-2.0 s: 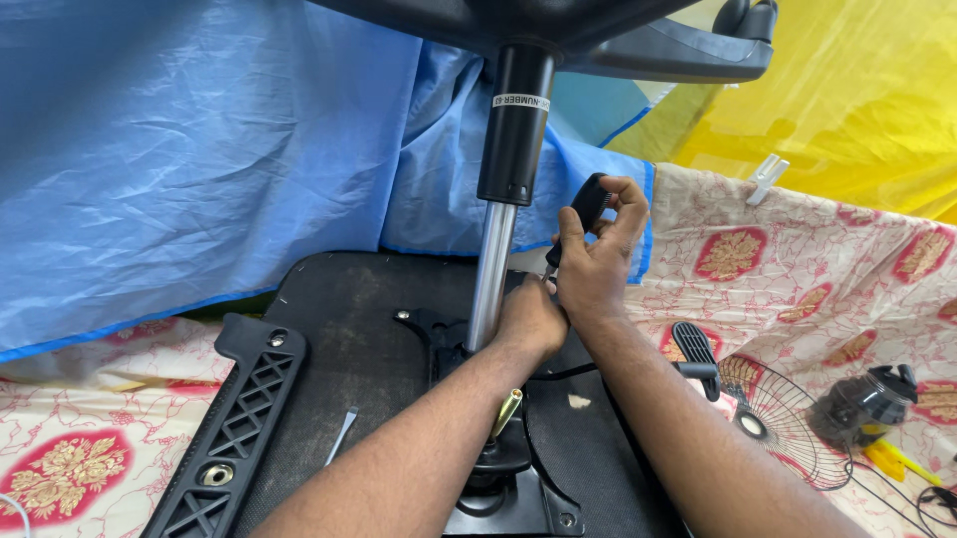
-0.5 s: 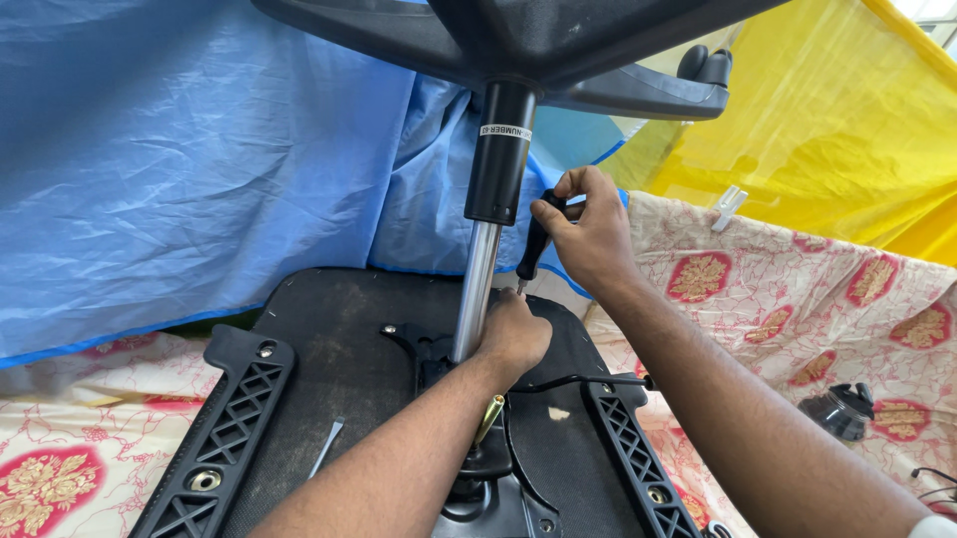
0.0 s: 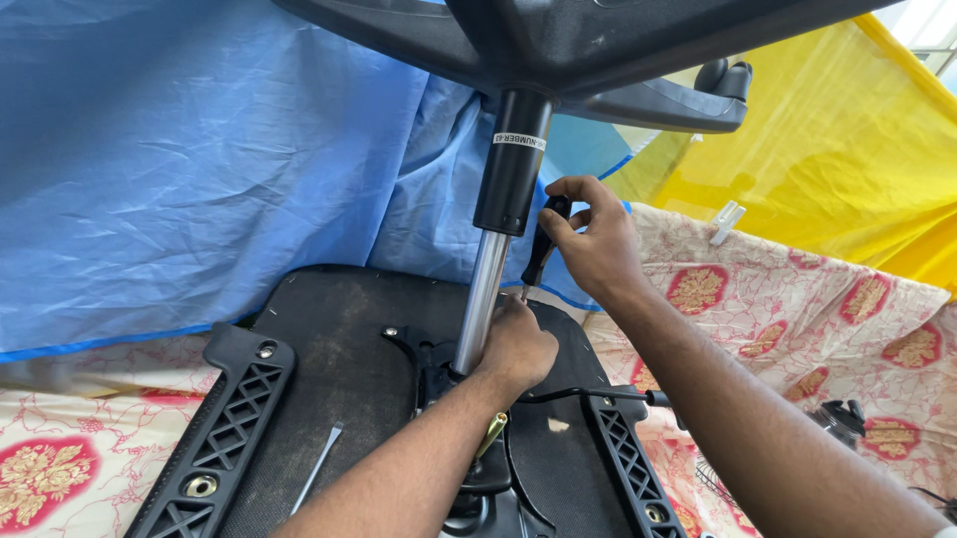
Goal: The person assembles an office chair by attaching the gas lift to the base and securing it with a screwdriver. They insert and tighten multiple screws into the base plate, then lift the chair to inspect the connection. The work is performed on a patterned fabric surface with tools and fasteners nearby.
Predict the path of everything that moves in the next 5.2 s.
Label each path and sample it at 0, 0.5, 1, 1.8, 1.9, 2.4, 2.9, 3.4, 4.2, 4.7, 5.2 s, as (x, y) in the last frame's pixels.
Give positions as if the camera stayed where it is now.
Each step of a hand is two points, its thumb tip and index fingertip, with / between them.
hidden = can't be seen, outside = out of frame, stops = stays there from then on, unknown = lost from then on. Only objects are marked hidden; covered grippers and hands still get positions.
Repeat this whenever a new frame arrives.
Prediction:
black-handled screwdriver: (541, 248) (551, 251) (550, 247) (580, 283) (571, 282) (554, 265) (552, 269) (551, 273) (549, 257) stops
left hand: (534, 336)/(508, 297) (548, 340)/(514, 295) (536, 318)/(519, 277) (563, 313)/(571, 302) (554, 315)/(558, 301) (528, 328)/(496, 285) (526, 336)/(517, 321) (533, 335)/(516, 321) (526, 334)/(512, 312) (526, 334)/(511, 312) (526, 333)/(515, 321)
right hand: (544, 218)/(555, 193) (556, 219)/(566, 201) (570, 216)/(560, 195) (572, 224)/(576, 214) (565, 233)/(577, 226) (564, 219)/(577, 220) (556, 229)/(571, 226) (550, 235)/(562, 232) (556, 213)/(565, 214) (562, 212)/(575, 213) (553, 216)/(566, 217)

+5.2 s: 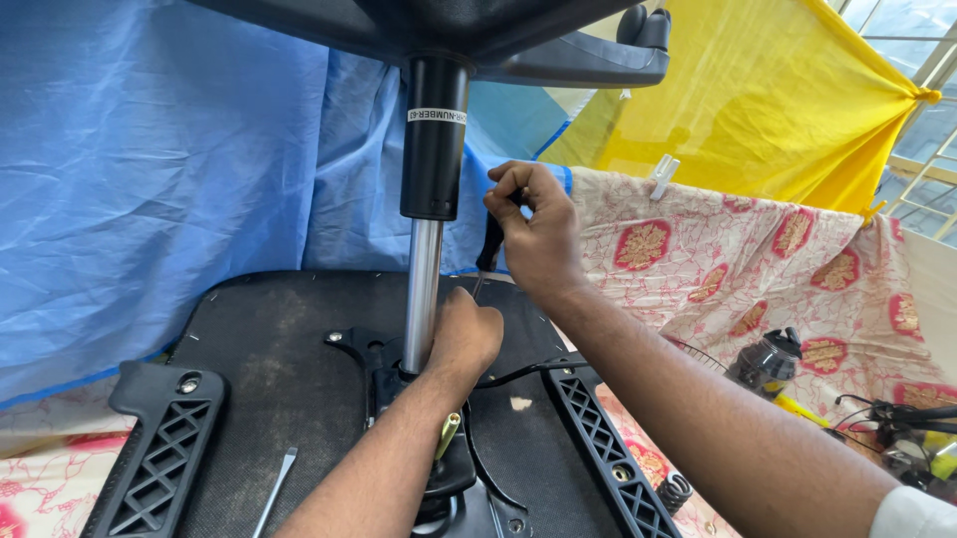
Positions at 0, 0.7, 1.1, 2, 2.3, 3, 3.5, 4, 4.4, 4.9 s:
black-handled screwdriver: (492, 244) (501, 250) (535, 234) (592, 223) (589, 241) (560, 240) (632, 196) (611, 267) (610, 282) (607, 364)
short metal screw: hidden hidden hidden hidden hidden hidden (458, 315) outside outside outside
left hand: (481, 320)/(469, 308) (488, 324)/(474, 321) (482, 338)/(475, 326) (494, 322)/(506, 312) (496, 293)/(518, 262) (379, 343)/(400, 313) (471, 310)/(478, 286) outside/(406, 513) (332, 498)/(334, 461) outside
right hand: (489, 197)/(502, 197) (502, 205)/(514, 205) (544, 184)/(559, 180) (618, 138)/(627, 133) (627, 161)/(642, 154) (602, 158)/(617, 154) (737, 89)/(763, 92) (680, 168)/(700, 171) (679, 175)/(699, 181) (645, 279)/(664, 281)

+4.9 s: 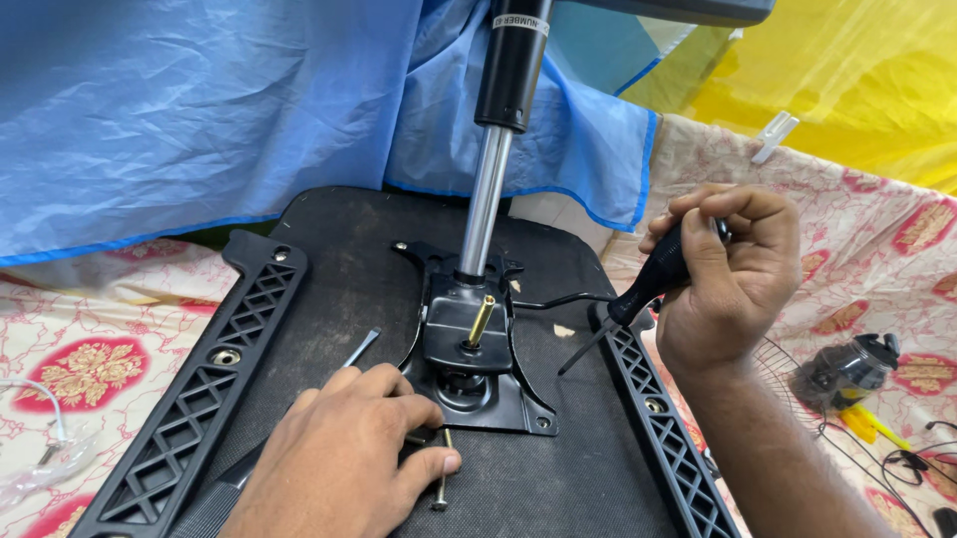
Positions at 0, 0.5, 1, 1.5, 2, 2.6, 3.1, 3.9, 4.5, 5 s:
black-handled screwdriver: (643, 288) (639, 295) (610, 197) (422, 162) (393, 174) (389, 158) (414, 160) (420, 164) (421, 161) (397, 158)
left hand: (447, 462)/(433, 441) (454, 492)/(450, 478) (415, 296)/(407, 279) (377, 261)/(378, 244) (401, 243)/(413, 241) (398, 237)/(405, 244) (397, 241)/(413, 241) (393, 244)/(411, 244) stops
right hand: (697, 211)/(716, 214) (678, 225)/(703, 213) (659, 135)/(699, 103) (423, 142)/(445, 91) (401, 154)/(411, 113) (394, 131)/(402, 85) (420, 113)/(428, 82) (405, 144)/(441, 138) (405, 110)/(429, 121) (405, 104)/(422, 66)

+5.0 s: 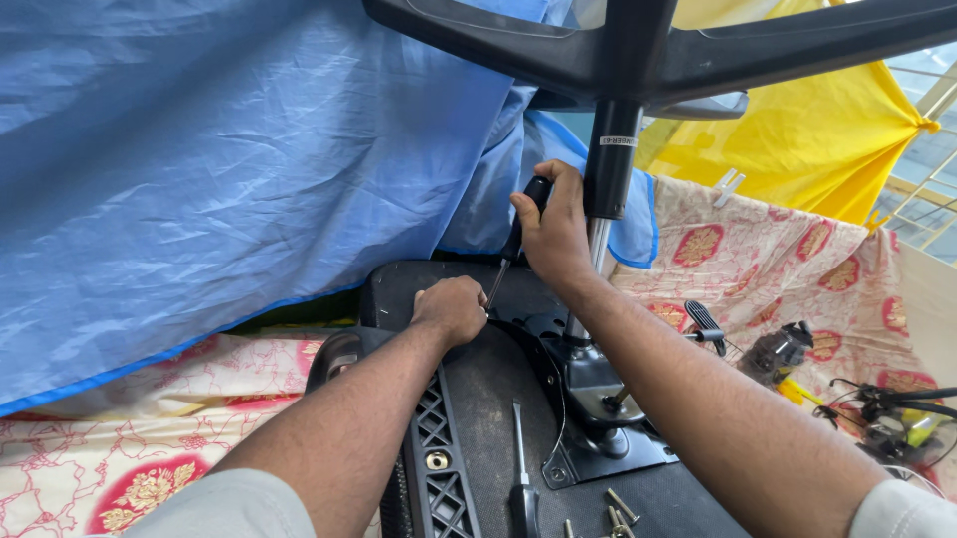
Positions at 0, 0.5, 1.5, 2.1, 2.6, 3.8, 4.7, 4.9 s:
right hand: (516, 192)/(543, 164) (505, 199)/(521, 175) (537, 202)/(525, 174) (522, 195)/(522, 174) (485, 206)/(498, 191) (513, 202)/(522, 184) (512, 212)/(530, 185) (520, 205)/(531, 162)

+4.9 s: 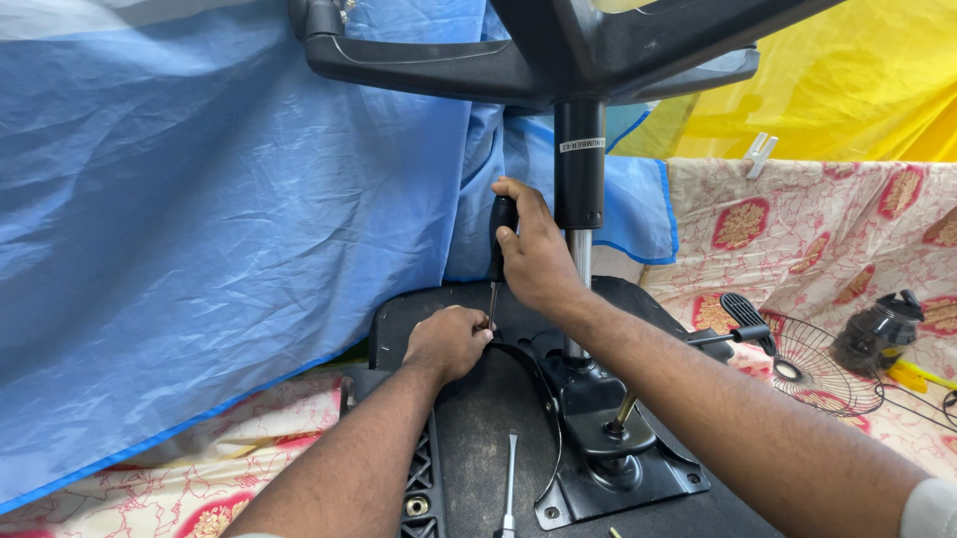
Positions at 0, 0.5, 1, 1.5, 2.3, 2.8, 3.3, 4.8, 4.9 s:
black-handled screwdriver: (496, 257) (505, 265) (502, 272) (513, 275) (528, 297) (507, 271) (481, 254) (507, 245) (506, 246)
right hand: (495, 225)/(496, 179) (495, 235)/(510, 197) (494, 232)/(508, 205) (509, 253)/(518, 227) (534, 294)/(545, 260) (514, 249)/(497, 213) (465, 202)/(469, 196) (495, 246)/(517, 184) (493, 249)/(514, 185)

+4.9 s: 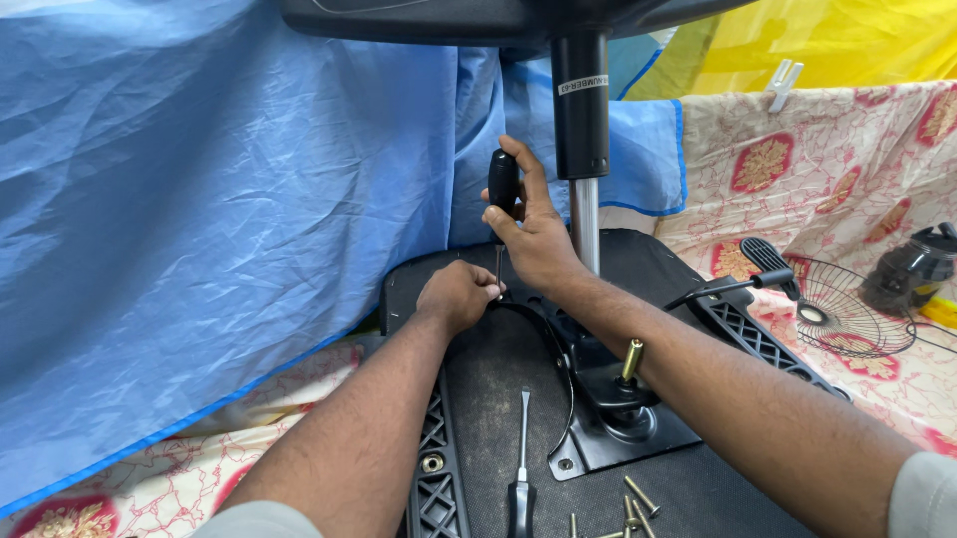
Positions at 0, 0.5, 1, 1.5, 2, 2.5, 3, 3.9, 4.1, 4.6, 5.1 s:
black-handled screwdriver: (501, 206) (512, 210) (498, 202) (500, 208) (495, 216) (488, 218) (486, 223) (480, 213) (483, 218) (491, 212) (485, 221)
right hand: (489, 211)/(505, 141) (490, 210)/(499, 169) (499, 218)/(494, 206) (494, 214)/(522, 148) (479, 175)/(467, 134) (470, 159)/(470, 139) (478, 161)/(466, 143) (483, 170)/(470, 135) (466, 174)/(476, 144) (470, 177)/(489, 139) (480, 175)/(472, 145)

